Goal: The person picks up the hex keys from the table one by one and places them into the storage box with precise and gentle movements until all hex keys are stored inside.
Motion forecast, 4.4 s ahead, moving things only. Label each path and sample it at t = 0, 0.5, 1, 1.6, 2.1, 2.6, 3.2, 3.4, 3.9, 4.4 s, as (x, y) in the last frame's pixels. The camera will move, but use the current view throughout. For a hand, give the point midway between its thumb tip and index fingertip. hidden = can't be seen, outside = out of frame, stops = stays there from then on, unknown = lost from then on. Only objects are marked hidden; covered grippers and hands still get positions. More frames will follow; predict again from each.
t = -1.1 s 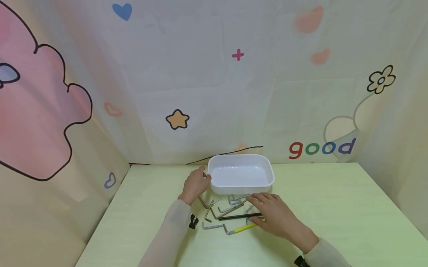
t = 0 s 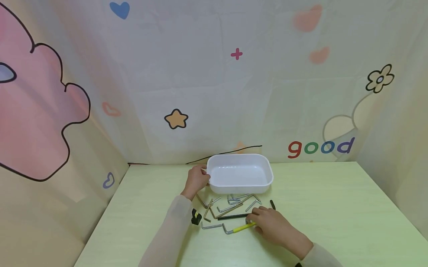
yellow hex key: (249, 225) (248, 226) (248, 227) (246, 220) (248, 211) (247, 199) (245, 182) (244, 177) (244, 166) (244, 164)
right hand: (251, 218) (250, 218) (250, 219) (252, 211) (253, 204) (253, 195) (249, 181) (248, 176) (247, 165) (246, 163)

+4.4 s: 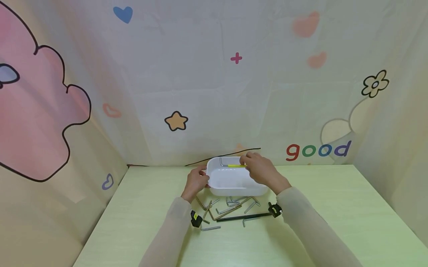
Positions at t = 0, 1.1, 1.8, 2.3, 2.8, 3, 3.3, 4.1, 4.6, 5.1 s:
yellow hex key: (243, 166) (239, 169) (239, 173) (238, 181) stops
right hand: (245, 165) (241, 166) (242, 169) (240, 169) (238, 170) (237, 173) (238, 177) (241, 191) (244, 201) (244, 208)

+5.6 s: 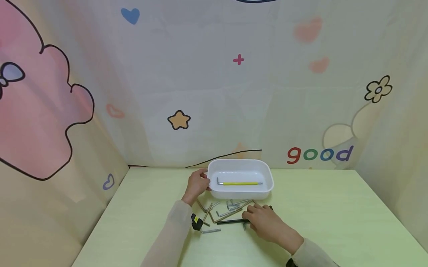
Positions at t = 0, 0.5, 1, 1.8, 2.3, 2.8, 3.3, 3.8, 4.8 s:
large black hex key: (245, 220) (247, 221) (248, 221) (248, 220) (248, 218) (247, 210) (246, 198) (244, 185) (242, 172)
right hand: (248, 216) (249, 215) (251, 214) (251, 213) (253, 211) (254, 203) (253, 194) (248, 185) (247, 170)

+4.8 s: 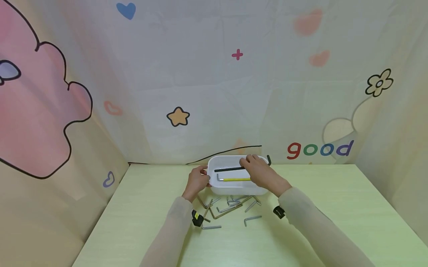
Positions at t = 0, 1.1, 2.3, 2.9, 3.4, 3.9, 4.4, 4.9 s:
large black hex key: (242, 168) (239, 169) (238, 177) stops
right hand: (247, 166) (243, 167) (239, 169) (240, 180) (242, 191) (243, 201) (248, 211) (252, 213)

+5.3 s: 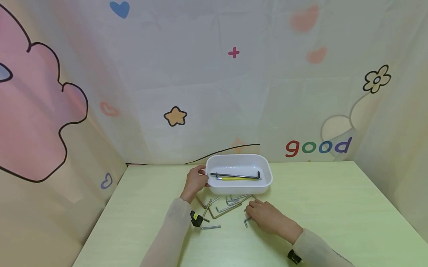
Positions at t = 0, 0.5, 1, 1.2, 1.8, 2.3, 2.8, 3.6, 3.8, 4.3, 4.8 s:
small silver hex key: (249, 219) (248, 218) (247, 216) (247, 215) (245, 208) (243, 198) (239, 182) (240, 170) (240, 167) (240, 165) (239, 164)
right hand: (250, 211) (251, 209) (252, 208) (252, 207) (250, 202) (249, 193) (244, 179) (245, 168) (244, 167) (246, 164) (244, 161)

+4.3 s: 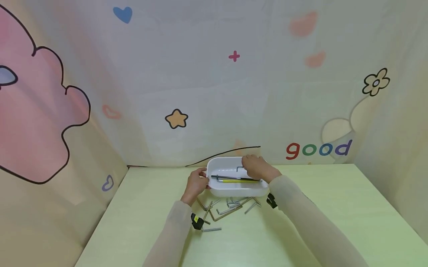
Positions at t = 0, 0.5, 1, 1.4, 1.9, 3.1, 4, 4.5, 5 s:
right hand: (246, 166) (244, 164) (242, 163) (240, 164) (240, 171) (248, 194) (251, 206) stops

